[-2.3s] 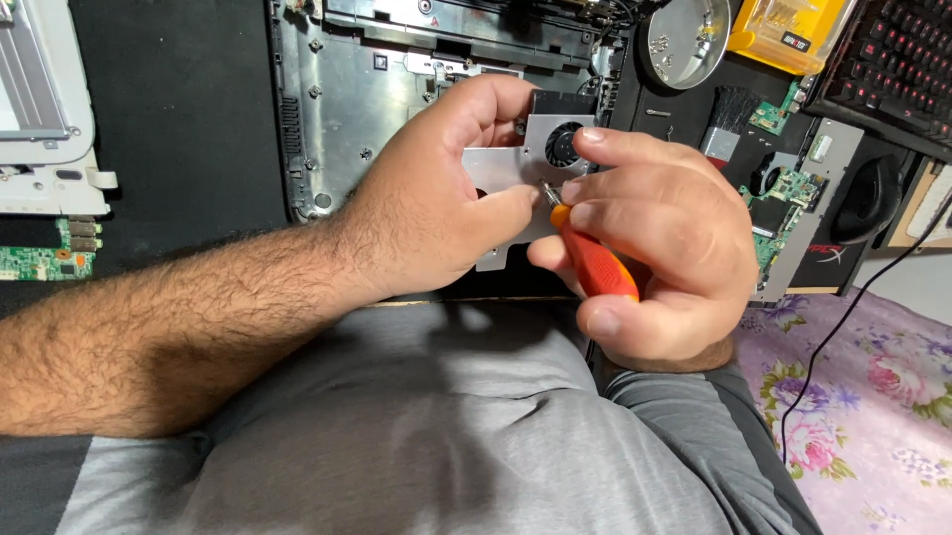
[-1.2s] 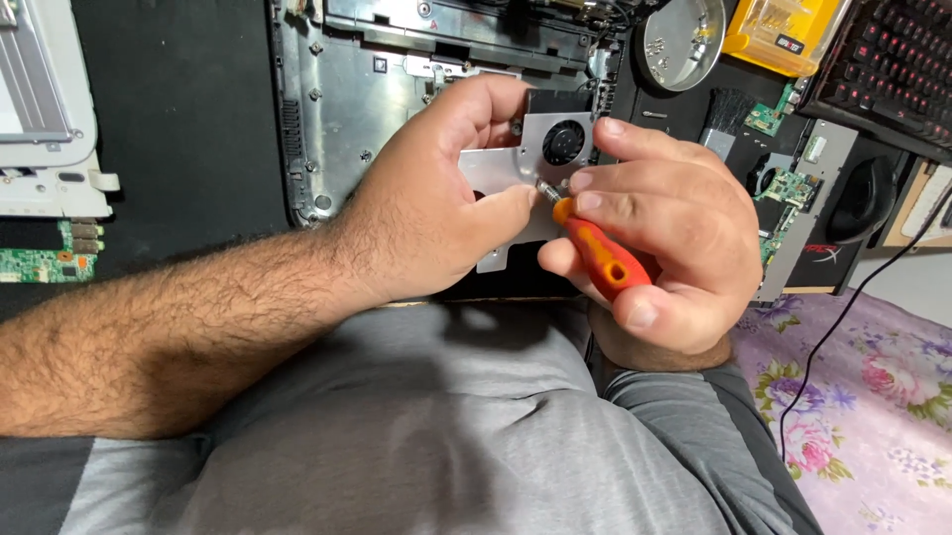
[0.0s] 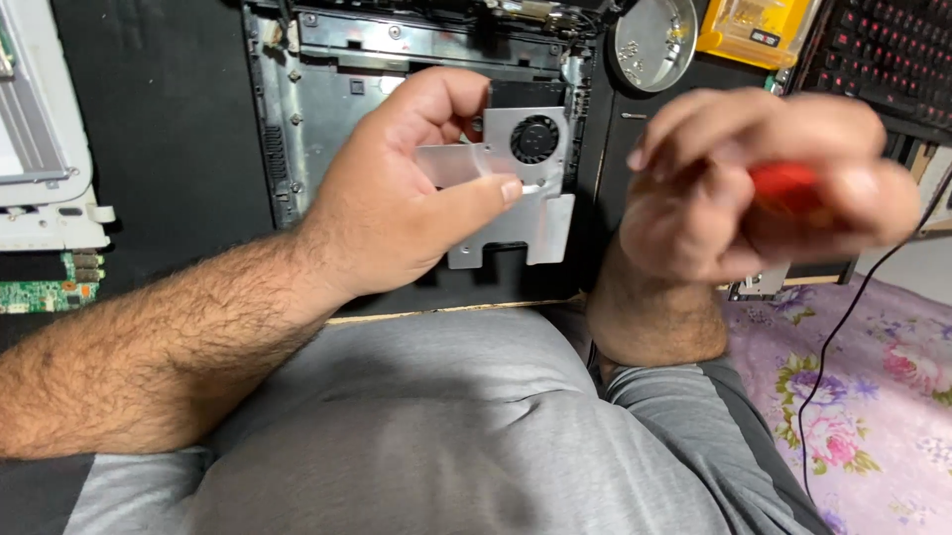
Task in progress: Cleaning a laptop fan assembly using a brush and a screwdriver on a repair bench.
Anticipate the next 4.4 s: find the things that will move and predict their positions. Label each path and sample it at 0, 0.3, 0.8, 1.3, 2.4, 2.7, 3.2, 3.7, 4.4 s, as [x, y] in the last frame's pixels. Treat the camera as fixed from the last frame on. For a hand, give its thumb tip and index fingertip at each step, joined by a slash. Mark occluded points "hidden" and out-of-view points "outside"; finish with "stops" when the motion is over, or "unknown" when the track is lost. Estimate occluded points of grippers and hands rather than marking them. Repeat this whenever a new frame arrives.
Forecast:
laptop fan with silver heatsink plate: [518, 169] [512, 174] [508, 176] [513, 197] [514, 208] [514, 214] [498, 162] [461, 104] [470, 119]
red and orange screwdriver: [781, 187] [622, 139] [601, 165] [623, 167] [632, 176] [629, 184] [695, 158] [528, 203] [497, 199]
left hand: [511, 180]/[503, 124] [505, 168]/[500, 108] [500, 172]/[497, 112] [507, 194]/[509, 128] [509, 205]/[517, 129] [509, 215]/[528, 142] [489, 148]/[482, 64] [444, 72]/[423, 79] [453, 100]/[460, 14]
right hand: [743, 169]/[823, 183] [572, 161]/[577, 95] [552, 192]/[549, 74] [566, 193]/[569, 127] [562, 216]/[570, 153] [565, 219]/[563, 167] [628, 146]/[656, 109] [523, 211]/[517, 195] [498, 201]/[515, 178]

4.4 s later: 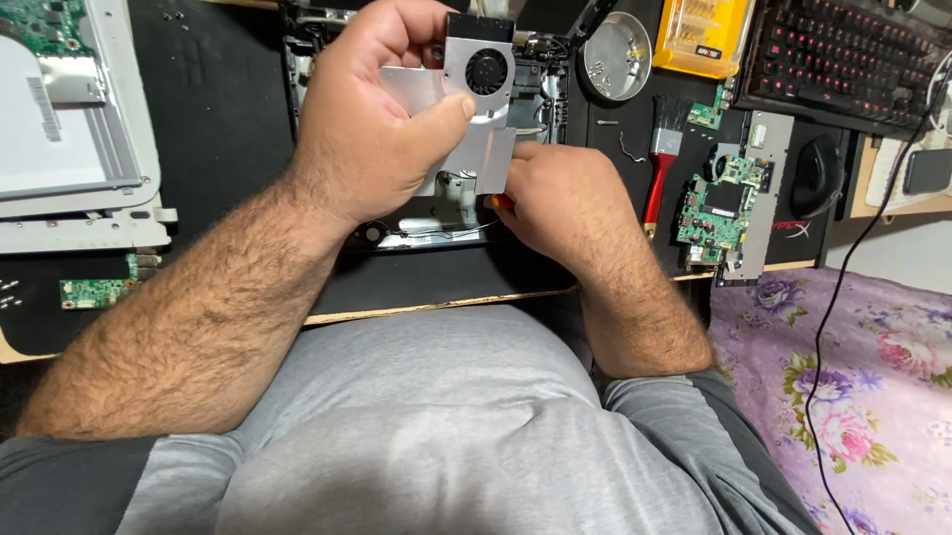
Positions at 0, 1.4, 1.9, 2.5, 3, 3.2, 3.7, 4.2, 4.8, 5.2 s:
laptop fan with silver heatsink plate: [473, 113] [485, 124] [494, 129] [496, 133] [504, 131] [503, 150] [539, 185] [527, 186] [501, 169] [505, 177]
red and orange screwdriver: [495, 202] [568, 160] [571, 170] [582, 152] [583, 144] [590, 174] [590, 223] [592, 198] [580, 145] [589, 126]
left hand: [459, 100]/[462, 33] [467, 121]/[467, 56] [474, 138]/[481, 77] [475, 140]/[480, 78] [487, 144]/[498, 96] [501, 153]/[505, 135] [531, 202]/[538, 184] [511, 184]/[538, 157] [491, 172]/[519, 118] [486, 171]/[510, 72]
right hand: [496, 203]/[510, 182] [521, 131]/[527, 123] [526, 139]/[532, 126] [520, 123]/[537, 128] [532, 131]/[533, 132] [543, 149]/[546, 147] [547, 192]/[540, 174] [546, 178]/[542, 171] [521, 145]/[532, 146] [528, 130]/[537, 134]

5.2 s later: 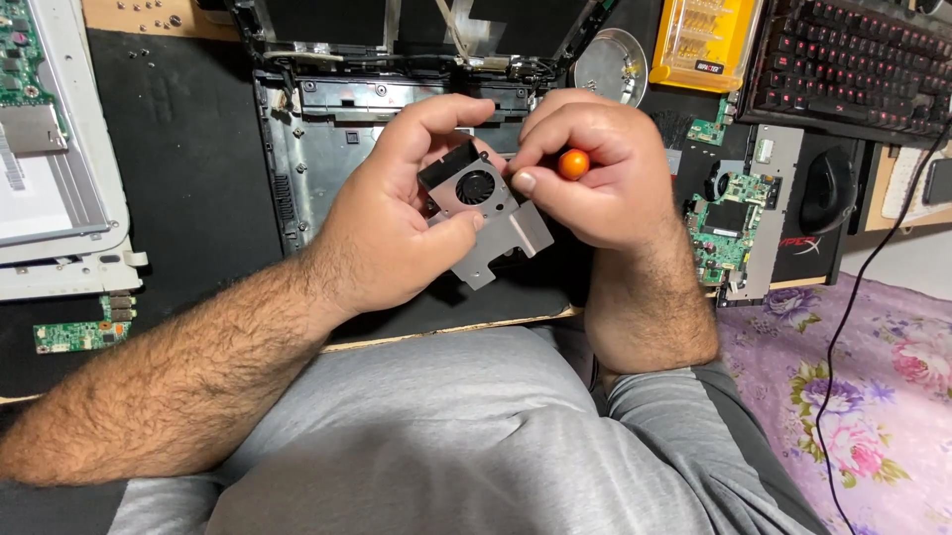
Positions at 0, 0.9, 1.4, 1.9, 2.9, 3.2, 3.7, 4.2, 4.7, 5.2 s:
laptop fan with silver heatsink plate: [485, 217] [485, 216] [490, 212] [490, 211] [487, 216] [486, 215] [481, 217] [477, 217] [480, 219] [468, 201]
red and orange screwdriver: [574, 163] [630, 168] [648, 175] [652, 188] [570, 194] [573, 198] [551, 205] [535, 205] [528, 198] [534, 197]
left hand: [465, 211]/[487, 111] [474, 208]/[483, 129] [479, 207]/[489, 125] [480, 205]/[494, 122] [467, 212]/[492, 131] [471, 211]/[492, 131] [460, 215]/[486, 133] [460, 217]/[483, 137] [461, 216]/[481, 141] [449, 202]/[462, 119]
right hand: [509, 168]/[520, 171] [622, 190]/[715, 146] [625, 196]/[755, 184] [627, 208]/[765, 195] [556, 208]/[622, 209] [559, 212]/[630, 212] [522, 217]/[573, 234] [504, 223]/[546, 215] [500, 209]/[533, 209] [525, 202]/[545, 208]

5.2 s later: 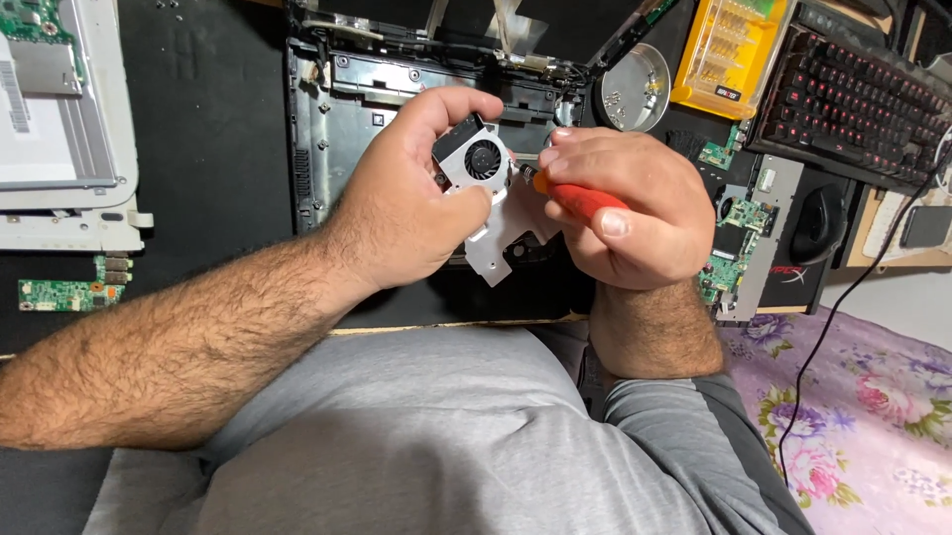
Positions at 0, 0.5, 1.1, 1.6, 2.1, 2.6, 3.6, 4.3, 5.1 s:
laptop fan with silver heatsink plate: [495, 196] [495, 193] [501, 196] [512, 177] [513, 183] [507, 180] [497, 164] [500, 157] [533, 183]
red and orange screwdriver: [577, 198] [578, 194] [592, 186] [612, 215] [609, 214] [591, 224] [570, 212] [559, 209] [609, 189]
left hand: [476, 195]/[499, 113] [470, 184]/[496, 102] [480, 184]/[501, 106] [497, 193]/[504, 88] [492, 207]/[508, 90] [499, 202]/[502, 93] [484, 180]/[479, 76] [466, 185]/[476, 74] [457, 149]/[506, 106]
right hand: [564, 202]/[591, 209] [586, 234]/[595, 208] [569, 192]/[621, 193] [586, 221]/[675, 240] [585, 226]/[672, 237] [555, 218]/[618, 240] [553, 225]/[591, 238] [539, 228]/[581, 232] [554, 231]/[577, 109]

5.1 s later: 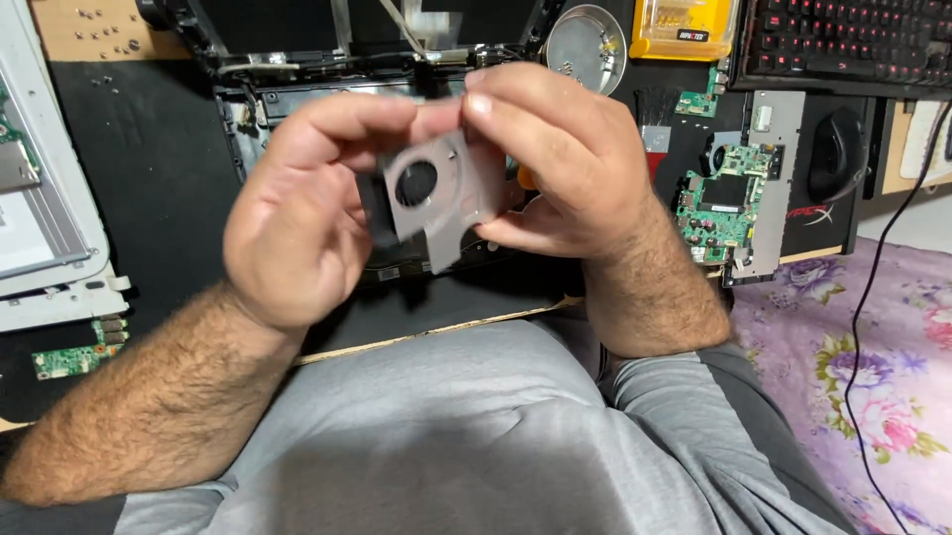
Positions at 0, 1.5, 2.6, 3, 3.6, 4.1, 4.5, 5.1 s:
laptop fan with silver heatsink plate: [443, 187] [439, 239] [344, 159] [357, 175] [362, 172] [365, 174] stops
red and orange screwdriver: [525, 178] hidden [511, 222] [459, 208] [464, 206] [462, 207] [456, 203] [438, 206]
left hand: [343, 173]/[406, 115] [438, 214]/[457, 218] [269, 237]/[359, 118] [357, 233]/[369, 147] [427, 203]/[378, 126] [418, 206]/[375, 125] [409, 199]/[388, 118] [398, 204]/[379, 127]
right hand: [479, 231]/[473, 103] [462, 206]/[471, 207] [500, 250]/[518, 236] [466, 221]/[468, 211] [468, 217]/[467, 209] [470, 224]/[464, 211] [466, 221]/[454, 203] [466, 218]/[440, 206]

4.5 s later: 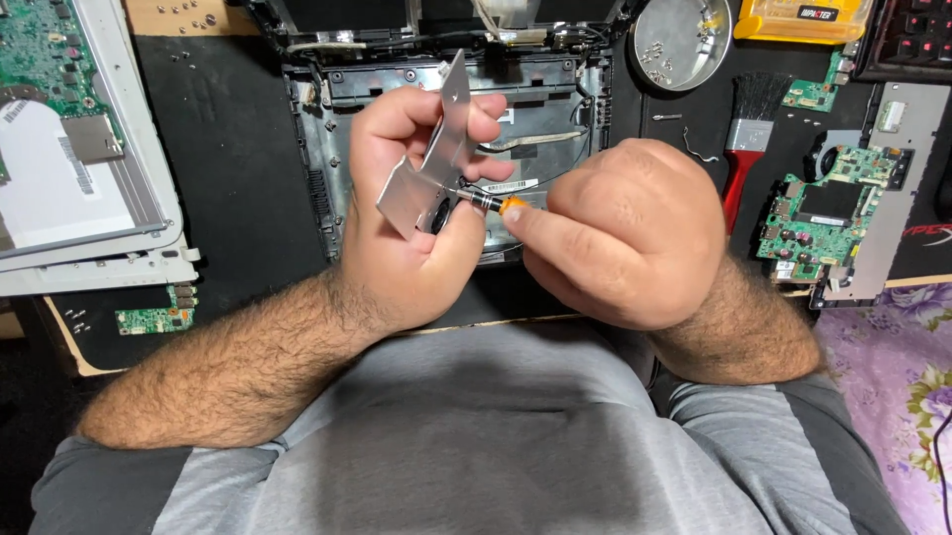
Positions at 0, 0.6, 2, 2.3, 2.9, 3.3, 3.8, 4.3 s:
red and orange screwdriver: [515, 208] [495, 208] [560, 193] [518, 224] [505, 250] stops
left hand: [464, 198]/[449, 112] [452, 202]/[439, 122] [433, 215]/[444, 81] [353, 200]/[487, 99] [374, 205]/[479, 79] [383, 205]/[471, 80] stops
right hand: [523, 227]/[513, 209] [524, 223]/[496, 209] [529, 200]/[537, 179] [530, 232]/[517, 225] [513, 266]/[504, 254] [516, 270]/[501, 255] [514, 267]/[501, 256] [516, 276]/[502, 257]

